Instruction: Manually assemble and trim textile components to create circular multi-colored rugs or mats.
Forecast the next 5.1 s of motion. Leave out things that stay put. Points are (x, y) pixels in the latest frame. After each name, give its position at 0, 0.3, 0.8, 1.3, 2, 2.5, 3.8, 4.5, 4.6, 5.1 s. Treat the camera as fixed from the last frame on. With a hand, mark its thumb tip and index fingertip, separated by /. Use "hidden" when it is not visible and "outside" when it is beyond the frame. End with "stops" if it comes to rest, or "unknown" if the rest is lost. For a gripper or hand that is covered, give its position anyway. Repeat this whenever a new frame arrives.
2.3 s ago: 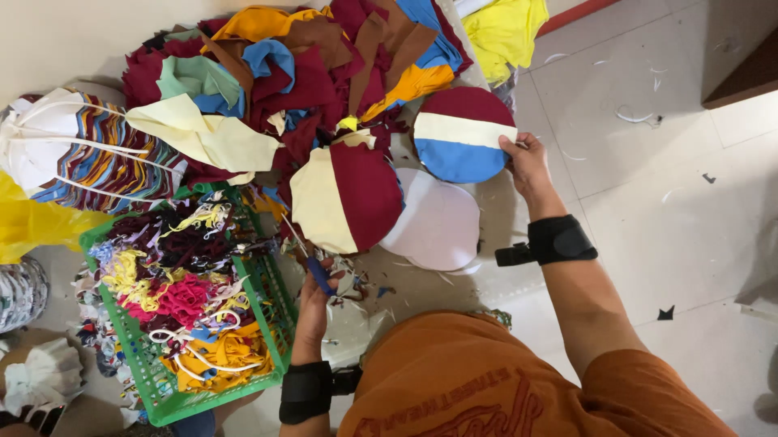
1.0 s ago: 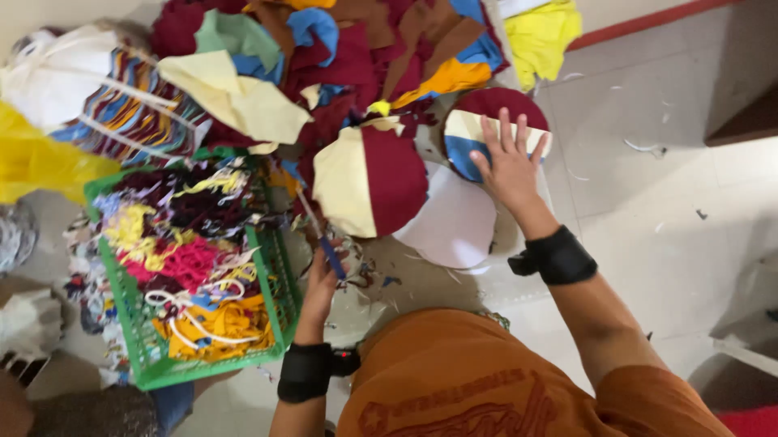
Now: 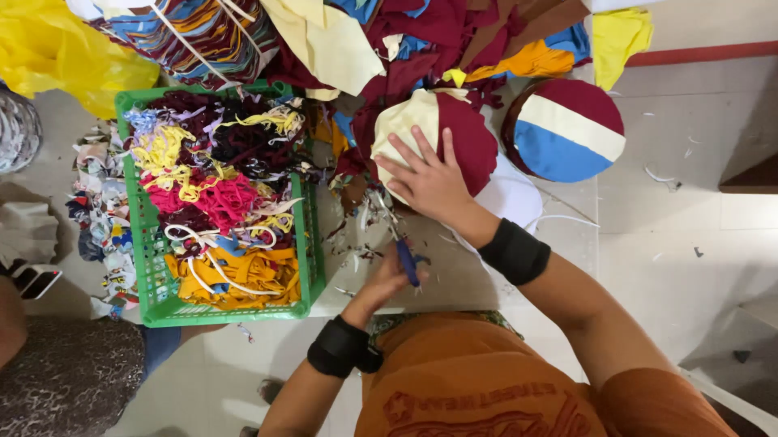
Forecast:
blue-handled scissors: (400, 243) (405, 230) (406, 222) (401, 219) (392, 218) (386, 211) (371, 208) (361, 196) (355, 183) (355, 181)
left hand: (423, 274)/(409, 240) (429, 257)/(414, 230) (430, 246)/(419, 224) (420, 245)/(410, 216) (402, 245)/(398, 222) (395, 240)/(394, 220) (382, 236)/(388, 216) (385, 223)/(382, 197) (381, 207)/(377, 184) (378, 203)/(376, 183)
right hand: (389, 184)/(378, 157) (386, 185)/(372, 162) (383, 184)/(369, 160) (382, 185)/(371, 160) (383, 187)/(371, 159) (384, 186)/(373, 157) (384, 190)/(375, 156) (426, 172)/(439, 129) (464, 157)/(490, 115) (509, 139)/(490, 138)

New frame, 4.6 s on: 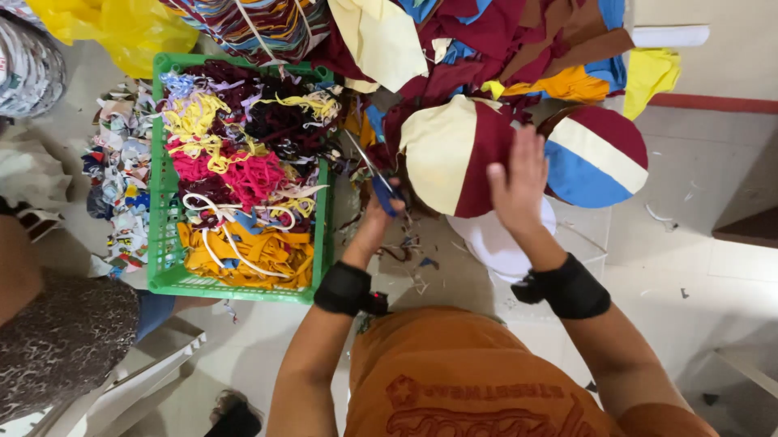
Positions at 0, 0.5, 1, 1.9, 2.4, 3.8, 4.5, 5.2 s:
blue-handled scissors: (377, 180) (376, 178) (386, 228) (433, 241) (432, 240) (408, 217) (401, 212) (379, 190)
left hand: (401, 206)/(397, 184) (397, 202)/(395, 183) (410, 260)/(398, 223) (457, 271)/(437, 232) (453, 266)/(437, 235) (416, 243)/(413, 229) (413, 242)/(416, 220) (407, 213)/(399, 188)
right hand: (492, 166)/(522, 131) (533, 156)/(510, 154) (472, 184)/(489, 148) (411, 192)/(399, 167) (408, 191)/(397, 166) (415, 192)/(408, 163) (417, 193)/(412, 164) (483, 187)/(506, 151)

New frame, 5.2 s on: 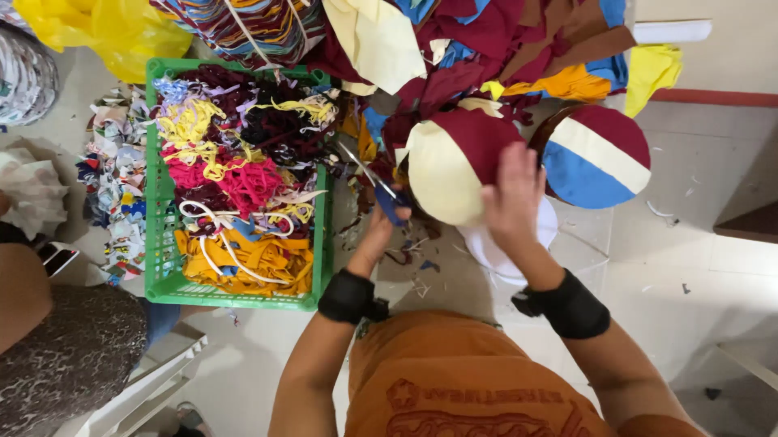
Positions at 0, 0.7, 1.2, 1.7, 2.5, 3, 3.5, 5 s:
blue-handled scissors: (379, 188) (392, 215) (407, 252) (424, 221) (413, 218) (404, 201) (402, 204) (392, 205)
left hand: (408, 212)/(399, 187) (415, 242)/(408, 213) (423, 287)/(416, 249) (438, 249)/(427, 226) (421, 245)/(423, 225) (410, 228)/(411, 206) (408, 235)/(411, 219) (412, 232)/(412, 207)
right hand: (485, 187)/(508, 149) (548, 151)/(515, 146) (414, 195)/(408, 165) (410, 176)/(401, 151) (411, 176)/(405, 147) (411, 177)/(408, 145) (413, 176)/(410, 146) (549, 150)/(522, 143)

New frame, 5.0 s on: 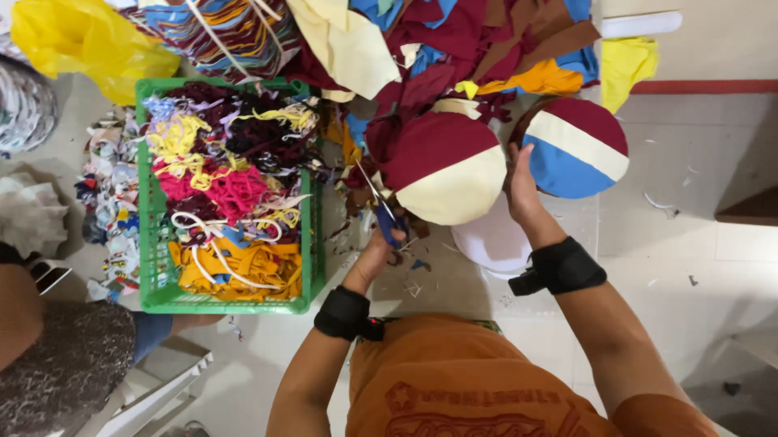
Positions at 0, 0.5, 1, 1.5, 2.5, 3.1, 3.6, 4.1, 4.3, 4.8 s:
blue-handled scissors: (381, 209) (393, 261) (417, 233) (413, 238) (406, 228) (394, 230) (399, 210) (397, 211) (396, 204) (383, 220)
left hand: (401, 233)/(401, 210) (409, 294)/(406, 257) (440, 263)/(426, 226) (427, 264)/(420, 238) (415, 257)/(416, 238) (405, 262)/(410, 240) (406, 240)/(406, 220) (404, 241)/(407, 225) (400, 231)/(406, 216) (401, 250)/(402, 231)
right hand: (530, 146)/(506, 141) (397, 197)/(391, 169) (400, 192)/(386, 168) (398, 194)/(386, 167) (400, 193)/(391, 165) (397, 190)/(388, 161) (398, 179)/(394, 149) stops

